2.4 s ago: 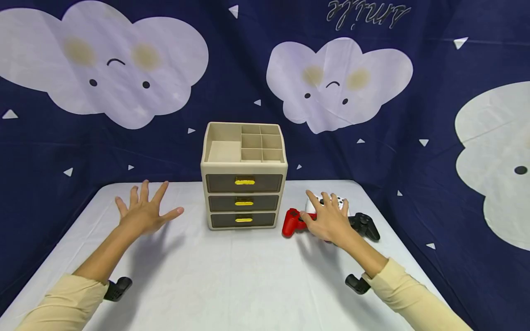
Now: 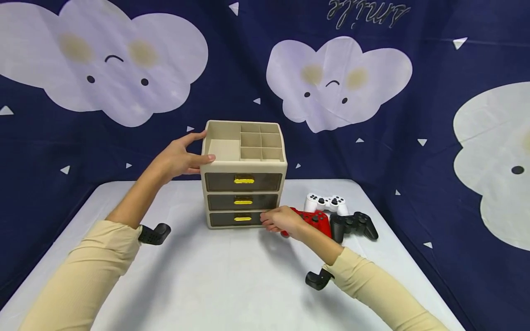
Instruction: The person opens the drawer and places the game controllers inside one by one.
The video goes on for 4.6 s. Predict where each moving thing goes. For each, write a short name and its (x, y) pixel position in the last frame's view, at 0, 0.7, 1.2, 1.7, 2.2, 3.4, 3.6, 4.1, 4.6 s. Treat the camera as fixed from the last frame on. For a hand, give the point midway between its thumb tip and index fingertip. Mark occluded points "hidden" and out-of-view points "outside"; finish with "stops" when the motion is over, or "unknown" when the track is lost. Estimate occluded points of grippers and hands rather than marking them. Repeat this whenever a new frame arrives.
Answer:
translucent gray drawer with gold handle: (243, 219) (243, 219) (242, 219) (242, 220) (242, 225) (241, 244) stops
right hand: (261, 218) (250, 221) (248, 219) (247, 221) (248, 229) (248, 253) (248, 258) (251, 264) (281, 217)

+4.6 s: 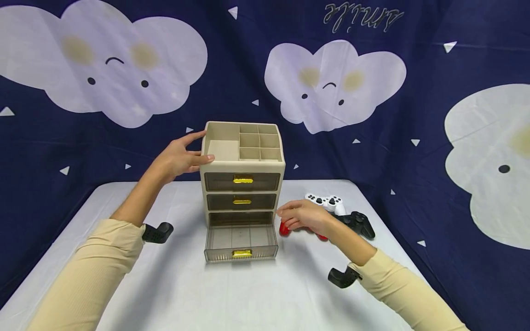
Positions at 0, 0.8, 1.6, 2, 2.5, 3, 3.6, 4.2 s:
red game controller: (298, 227) (298, 227) (301, 220) (301, 219) (303, 213) (298, 215) (264, 220) (243, 222)
right hand: (279, 216) (311, 210) (308, 220) (308, 220) (311, 214) (303, 214) (269, 219) (248, 222)

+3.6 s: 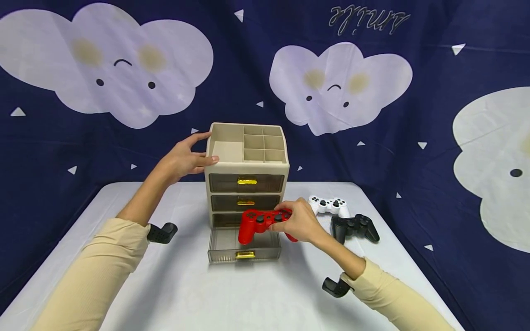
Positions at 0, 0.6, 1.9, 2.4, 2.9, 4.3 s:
red game controller: (267, 221) (246, 223) (244, 231) (243, 232) (243, 231) (244, 225)
right hand: (272, 221) (251, 223) (249, 231) (249, 233) (248, 228) (249, 266)

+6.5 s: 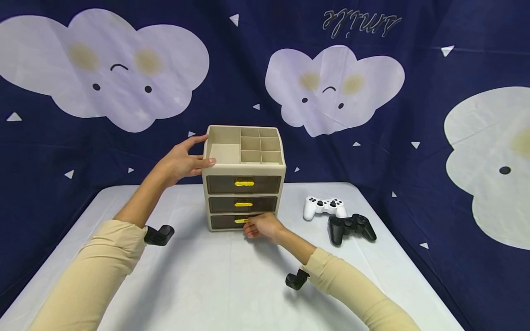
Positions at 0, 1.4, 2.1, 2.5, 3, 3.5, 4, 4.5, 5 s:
translucent gray drawer with gold handle: (243, 204) (243, 204) (243, 204) (243, 204) (243, 211) (243, 220) (243, 228) (243, 231) (243, 232)
right hand: (246, 225) (244, 206) (246, 210) (246, 209) (248, 217) (249, 231) (249, 241) (249, 247) (250, 251)

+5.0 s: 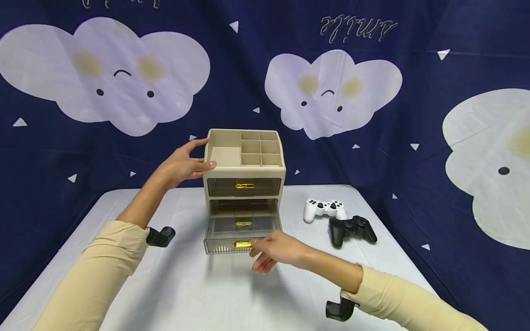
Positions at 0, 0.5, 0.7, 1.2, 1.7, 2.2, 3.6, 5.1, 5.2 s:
right hand: (250, 253) (266, 224) (273, 215) (298, 204) (323, 197) (344, 199) (356, 225) (354, 233) (354, 232)

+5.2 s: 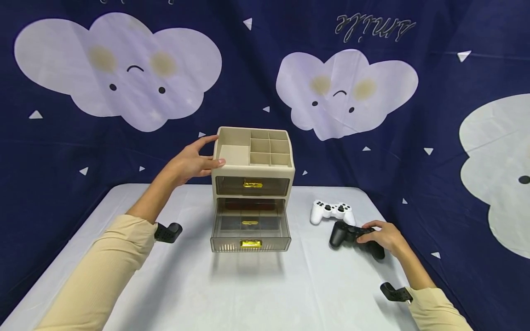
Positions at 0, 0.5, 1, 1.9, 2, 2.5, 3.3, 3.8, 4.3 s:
black game controller: (357, 235) (352, 222) (340, 209) (312, 202) (305, 201) (279, 200) (257, 207) (251, 214) (250, 216)
right hand: (362, 235) (356, 222) (345, 209) (316, 202) (310, 201) (284, 200) (261, 207) (256, 212) (254, 215)

